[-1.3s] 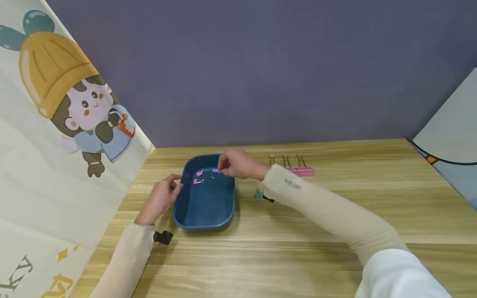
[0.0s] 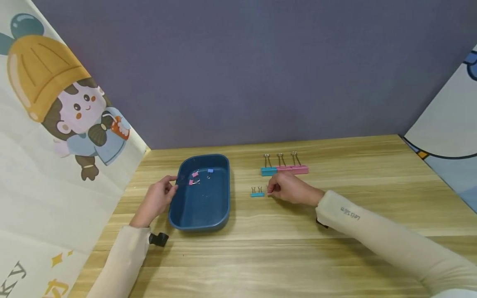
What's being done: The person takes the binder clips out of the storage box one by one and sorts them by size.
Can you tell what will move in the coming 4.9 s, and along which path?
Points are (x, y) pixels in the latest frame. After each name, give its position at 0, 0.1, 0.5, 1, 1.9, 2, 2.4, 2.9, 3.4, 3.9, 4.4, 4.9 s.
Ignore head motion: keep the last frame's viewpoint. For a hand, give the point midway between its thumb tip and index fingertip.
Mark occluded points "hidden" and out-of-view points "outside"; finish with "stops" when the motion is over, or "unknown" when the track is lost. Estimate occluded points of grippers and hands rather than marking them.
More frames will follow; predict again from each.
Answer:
right hand: (271, 196) (271, 197) (271, 197) (269, 197) (241, 178) (233, 179) (213, 175) (207, 173) (208, 177) (208, 182) (210, 184) (219, 174)

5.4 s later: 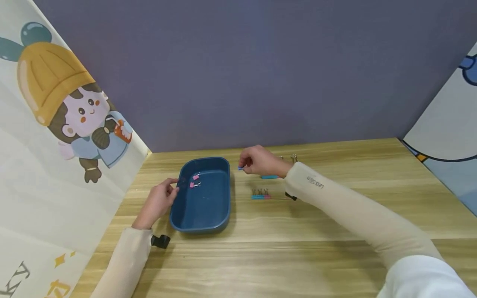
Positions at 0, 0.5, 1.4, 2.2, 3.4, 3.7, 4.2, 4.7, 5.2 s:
small blue binder clip: (241, 169) (266, 180) (281, 199) (273, 197) hidden hidden hidden hidden hidden
small pink binder clip: (192, 185) (192, 185) (192, 185) (192, 185) (192, 185) (192, 185) (192, 185) (193, 189) (193, 194)
right hand: (243, 170) (269, 183) (284, 202) (277, 200) (222, 185) (207, 189) (195, 189) (195, 191) (195, 199)

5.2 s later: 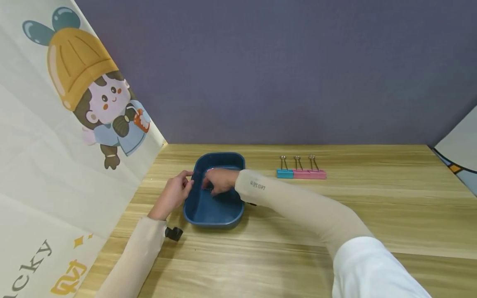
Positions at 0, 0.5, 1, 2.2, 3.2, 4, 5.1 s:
small pink binder clip: (207, 189) (207, 194) (206, 197) hidden hidden (230, 180) (293, 179)
right hand: (209, 193) (210, 195) (209, 201) (218, 200) (217, 197) (230, 183) (294, 182)

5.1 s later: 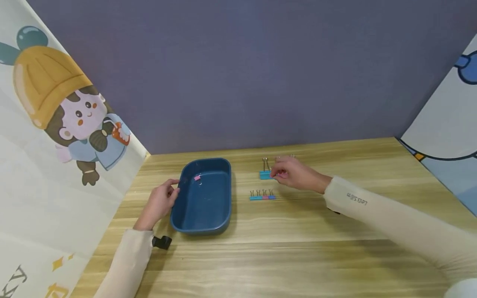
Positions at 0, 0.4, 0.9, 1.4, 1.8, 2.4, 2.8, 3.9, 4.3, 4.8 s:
small pink binder clip: (274, 177) (285, 193) (278, 197) stops
right hand: (275, 180) (287, 195) (281, 201) (280, 200) (272, 189) (247, 176) (229, 175) (200, 182) (198, 183) (201, 186)

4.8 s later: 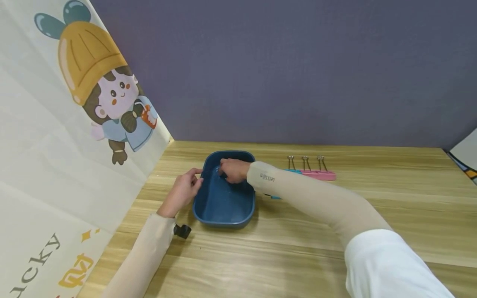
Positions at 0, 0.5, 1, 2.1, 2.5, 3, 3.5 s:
small pink binder clip: (223, 176) (225, 179) hidden (251, 170) (280, 172) (307, 188) (316, 206)
right hand: (223, 178) (227, 180) (230, 184) (254, 173) (283, 178) (310, 192) (319, 209)

